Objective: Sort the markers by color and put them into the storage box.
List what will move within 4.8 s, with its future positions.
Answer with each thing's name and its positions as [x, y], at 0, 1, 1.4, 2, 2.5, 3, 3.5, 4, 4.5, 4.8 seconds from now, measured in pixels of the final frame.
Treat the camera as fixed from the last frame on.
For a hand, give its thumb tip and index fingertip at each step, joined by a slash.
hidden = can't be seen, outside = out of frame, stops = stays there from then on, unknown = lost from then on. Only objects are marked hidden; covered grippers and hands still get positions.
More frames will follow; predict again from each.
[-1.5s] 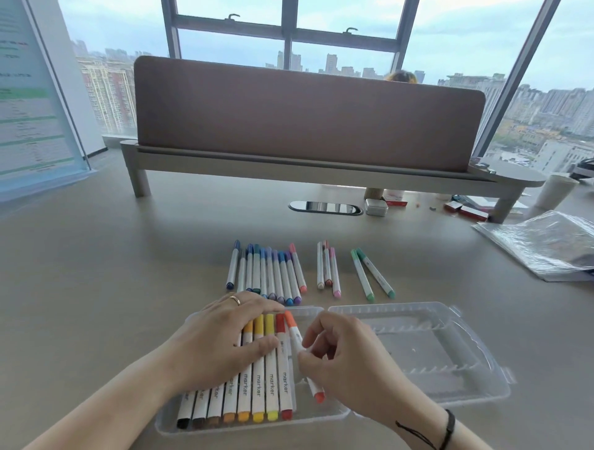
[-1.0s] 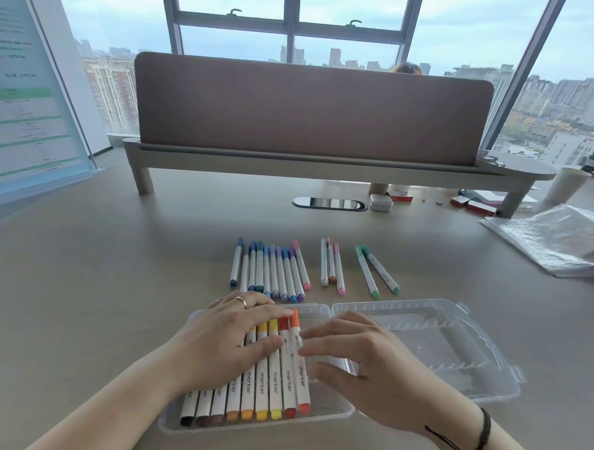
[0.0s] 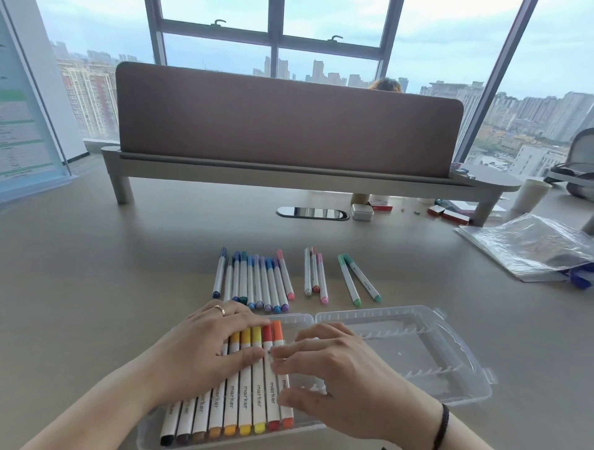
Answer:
orange-red marker: [282, 374] [264, 373] stops
dusty rose marker: [314, 271] [313, 257] [298, 321] [279, 366] [279, 367] [279, 368] [279, 368] [276, 372] stops
left hand: [267, 346]/[275, 313] [251, 334]/[258, 309] [251, 336]/[259, 311] [251, 337]/[256, 310] [251, 338]/[256, 311] [251, 338]/[257, 312] [251, 340]/[258, 312] [251, 341]/[260, 313] [249, 344]/[259, 313] [250, 340]/[254, 319]
right hand: [276, 394]/[265, 363] [323, 269]/[322, 266] [301, 324]/[300, 323] [267, 366]/[283, 371] [277, 378]/[264, 337] [273, 385]/[262, 344] [272, 381]/[263, 342] [270, 379]/[260, 342] [267, 379]/[258, 342] [268, 383]/[258, 341]

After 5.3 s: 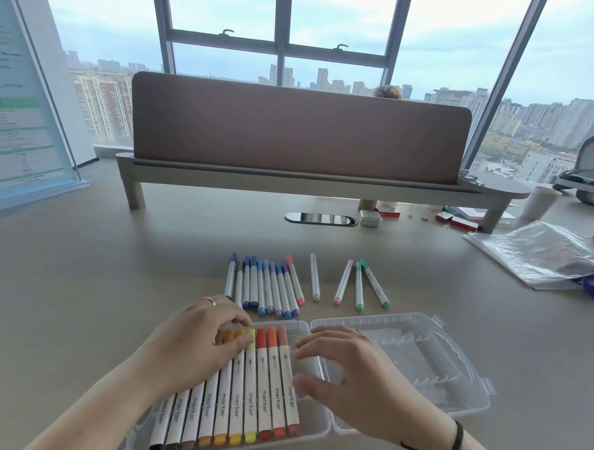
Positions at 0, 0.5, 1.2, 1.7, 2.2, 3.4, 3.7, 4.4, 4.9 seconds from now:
coral pink marker: [295, 280] [295, 280] [295, 280] [300, 278] [336, 283] [302, 370] [304, 375] [302, 380] [294, 381]
left hand: [255, 334]/[254, 325] [245, 326]/[243, 328] [246, 330]/[245, 333] [244, 330]/[245, 330] [247, 329]/[247, 330] [248, 329]/[250, 328] [248, 330]/[250, 329] [250, 332]/[250, 329] [276, 380]/[284, 332]
right hand: [291, 379]/[285, 349] [322, 302]/[321, 302] [339, 268]/[342, 272] [305, 276]/[311, 275] [334, 291]/[337, 287] [297, 370]/[305, 363] [294, 393]/[279, 345] [295, 403]/[283, 351] [346, 271]/[353, 272]

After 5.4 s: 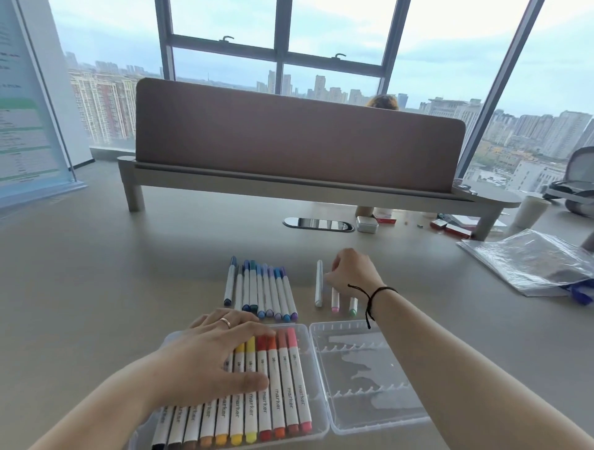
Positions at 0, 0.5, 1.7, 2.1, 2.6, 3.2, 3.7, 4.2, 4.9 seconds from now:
light pink marker: [335, 289] [319, 366] [307, 376] [309, 381] [314, 382] [314, 361] [315, 355] [310, 367] [306, 375]
left hand: [276, 383]/[284, 330] [260, 385]/[269, 326] [262, 381]/[267, 325] [264, 380]/[267, 326] [284, 386]/[290, 331] [304, 353]/[314, 340] [298, 351]/[310, 318] [295, 341]/[309, 318] [313, 357]/[308, 316]
right hand: [335, 278]/[336, 277] [302, 344]/[305, 338] outside/[274, 346] [294, 442]/[276, 340] [292, 427]/[281, 354] [299, 401]/[302, 385] [306, 375]/[316, 359] [290, 389]/[306, 378] [292, 394]/[309, 375]

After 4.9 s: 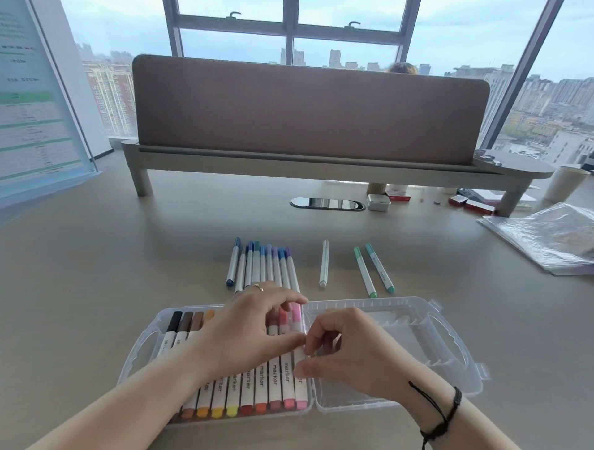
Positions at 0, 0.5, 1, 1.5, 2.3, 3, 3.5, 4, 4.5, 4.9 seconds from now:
light pink marker: [299, 356] [299, 358] [298, 358] [288, 357] [272, 352] stops
purple marker: [292, 273] [292, 273] [292, 273] [292, 273] [292, 273] [294, 274] [293, 259] [315, 320] [297, 339] [292, 345]
left hand: [312, 337]/[308, 296] [306, 345]/[286, 294] [304, 349]/[282, 300] [294, 356]/[275, 300] [244, 319]/[233, 302] [234, 321]/[223, 305] [230, 319]/[220, 303] [239, 318]/[230, 302] [282, 294]/[293, 274] [293, 303]/[295, 282]
right hand: [290, 374]/[308, 356] [289, 371]/[318, 361] [288, 373]/[315, 359] [277, 370]/[305, 360] [266, 365]/[292, 357] [289, 268]/[302, 271] [292, 259]/[300, 264] [298, 325]/[317, 314] [292, 340]/[306, 326] [295, 343]/[300, 329]

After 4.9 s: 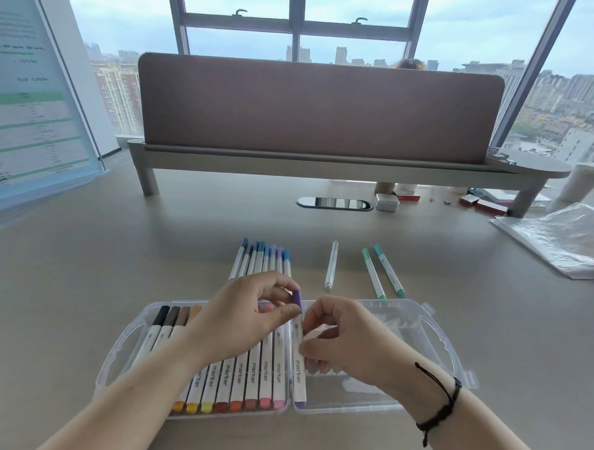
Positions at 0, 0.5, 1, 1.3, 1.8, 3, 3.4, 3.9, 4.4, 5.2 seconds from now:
lavender marker: [279, 262] [279, 262] [279, 262] [279, 262] [279, 262] [315, 282] [322, 346] [312, 356] [312, 356] [308, 361]
left hand: [300, 306]/[302, 285] [308, 340]/[295, 285] [305, 341]/[273, 289] [289, 322]/[253, 294] [262, 303]/[231, 289] [267, 304]/[247, 289] [282, 316]/[269, 296] [286, 320]/[275, 296] [313, 351]/[281, 295] [283, 313]/[248, 296]
right hand: [303, 348]/[307, 334] [297, 353]/[316, 349] [290, 353]/[310, 355] [291, 356]/[314, 356] [281, 272]/[288, 278] [305, 276]/[314, 279] [303, 336]/[324, 334] [307, 354]/[327, 344] [300, 348]/[327, 353] [283, 280]/[296, 287]

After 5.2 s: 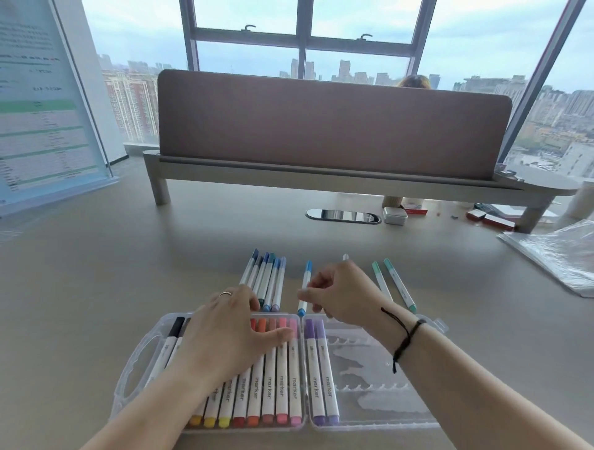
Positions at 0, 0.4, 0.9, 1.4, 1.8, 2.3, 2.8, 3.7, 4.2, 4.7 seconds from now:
pale periwinkle marker: [279, 284] [276, 285] [283, 281] [341, 352] [342, 374] [337, 375] [337, 375] [327, 374] [301, 371] [301, 371]
left hand: [299, 327]/[262, 308] [296, 326]/[258, 312] [296, 325]/[261, 308] [304, 333]/[276, 310] [304, 334]/[268, 315] [296, 332]/[258, 314] [337, 398]/[334, 336] [323, 400]/[340, 354] [293, 395]/[312, 345] [280, 373]/[289, 320]
right hand: [297, 293]/[310, 301] [282, 273]/[287, 273] [285, 270]/[289, 269] [331, 336]/[341, 338] [334, 354]/[344, 363] [330, 366]/[345, 372] [331, 372]/[367, 378] [320, 367]/[351, 366] [331, 358]/[335, 350] [317, 370]/[315, 339]

